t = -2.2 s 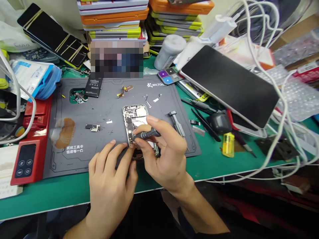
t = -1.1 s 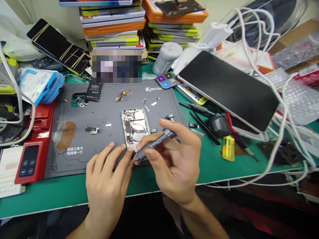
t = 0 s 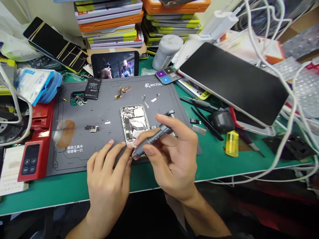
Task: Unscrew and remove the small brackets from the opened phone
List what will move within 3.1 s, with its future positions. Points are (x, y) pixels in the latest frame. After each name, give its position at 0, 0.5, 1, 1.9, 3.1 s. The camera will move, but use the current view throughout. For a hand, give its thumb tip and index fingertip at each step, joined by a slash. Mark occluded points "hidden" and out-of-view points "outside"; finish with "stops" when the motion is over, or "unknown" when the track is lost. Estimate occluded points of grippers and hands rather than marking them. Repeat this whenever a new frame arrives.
grey precision screwdriver: (151, 141) (155, 141) (153, 141) (153, 140) (167, 136)
right hand: (143, 148)/(157, 118) (149, 147)/(164, 118) (146, 148)/(161, 118) (147, 147)/(159, 119) (153, 141)/(184, 114)

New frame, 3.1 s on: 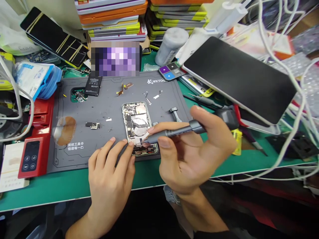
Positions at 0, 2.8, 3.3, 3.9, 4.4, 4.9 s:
grey precision screwdriver: (172, 133) (138, 136) (137, 135) (136, 135) (138, 134) (217, 125)
right hand: (156, 139)/(192, 109) (148, 134)/(130, 127) (146, 133)/(128, 125) (145, 136)/(131, 125) (140, 136)/(130, 121) (162, 124)/(165, 103)

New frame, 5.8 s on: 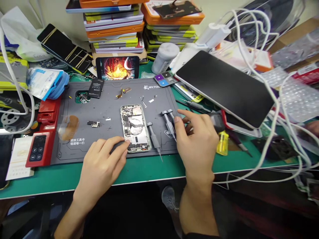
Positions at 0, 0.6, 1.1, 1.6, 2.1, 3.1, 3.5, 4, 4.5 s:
grey precision screwdriver: (173, 119) (163, 128) (167, 126) (183, 129) (184, 132) (185, 131) (190, 134) (119, 135) (153, 135)
left hand: (122, 151)/(128, 143) (101, 134)/(102, 128) (109, 133)/(106, 130) (109, 143)/(110, 139) (125, 143)/(126, 144) (122, 146)/(127, 143) (109, 154)/(111, 171) (108, 156)/(110, 173) (119, 152)/(120, 139)
right hand: (178, 118)/(176, 112) (168, 127)/(162, 124) (166, 125)/(166, 122) (175, 131)/(178, 125) (175, 134)/(182, 128) (176, 134)/(182, 124) (180, 136)/(204, 119) (121, 140)/(112, 129) (150, 135)/(164, 111)

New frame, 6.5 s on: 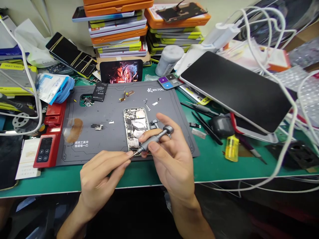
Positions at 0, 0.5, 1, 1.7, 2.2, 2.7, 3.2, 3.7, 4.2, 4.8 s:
grey precision screwdriver: (152, 141) (151, 141) (153, 140) (153, 139) (153, 141) (153, 141) (152, 141) (159, 142) (168, 138) (153, 139)
left hand: (124, 160)/(134, 158) (125, 161)/(133, 158) (125, 161)/(133, 156) (123, 160)/(133, 154) (126, 162)/(133, 156) (125, 163)/(134, 158) (125, 162)/(135, 159) (124, 156)/(130, 143) (129, 154)/(133, 146) (130, 153)/(132, 148)
right hand: (149, 141)/(157, 117) (150, 140)/(156, 117) (151, 139)/(158, 116) (151, 139)/(158, 117) (151, 140)/(157, 118) (151, 142)/(157, 116) (151, 140)/(157, 116) (160, 136)/(164, 115) (151, 139)/(182, 124) (138, 144)/(156, 127)

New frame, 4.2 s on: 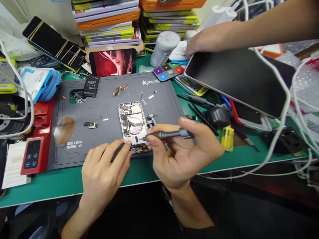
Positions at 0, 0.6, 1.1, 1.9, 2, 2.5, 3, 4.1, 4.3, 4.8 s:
grey precision screwdriver: (167, 135) (150, 137) (146, 137) (138, 142) (138, 142) (138, 142) (139, 143) (148, 140) (143, 136) (121, 136)
left hand: (126, 153)/(129, 144) (126, 152)/(129, 146) (126, 153)/(129, 146) (126, 153)/(129, 147) (126, 153)/(129, 147) (125, 152)/(128, 146) (125, 152)/(128, 147) (125, 153)/(128, 146) (114, 157)/(117, 168) (111, 156)/(114, 172)
right hand: (148, 136)/(183, 119) (135, 142)/(153, 123) (133, 142)/(146, 125) (144, 142)/(144, 131) (146, 142)/(144, 129) (147, 140)/(142, 127) (149, 146)/(142, 127) (140, 141)/(158, 126) (137, 141)/(144, 126) (123, 139)/(114, 124)

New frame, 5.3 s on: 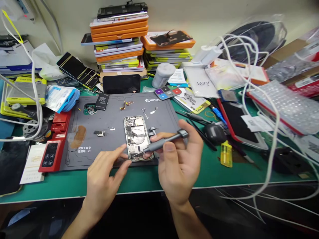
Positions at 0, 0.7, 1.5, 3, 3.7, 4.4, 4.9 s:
grey precision screwdriver: (160, 143) (153, 144) (154, 144) (153, 145) (153, 146) (142, 147) (141, 146)
left hand: (126, 160)/(128, 149) (127, 166)/(134, 163) (128, 167)/(134, 163) (126, 167)/(136, 163) (132, 173)/(139, 166) (120, 156)/(121, 161) (120, 156)/(122, 161)
right hand: (165, 144)/(178, 121) (159, 142)/(162, 120) (159, 143)/(164, 121) (158, 143)/(160, 121) (160, 143)/(159, 121) (137, 154)/(146, 140) (138, 151)/(142, 134)

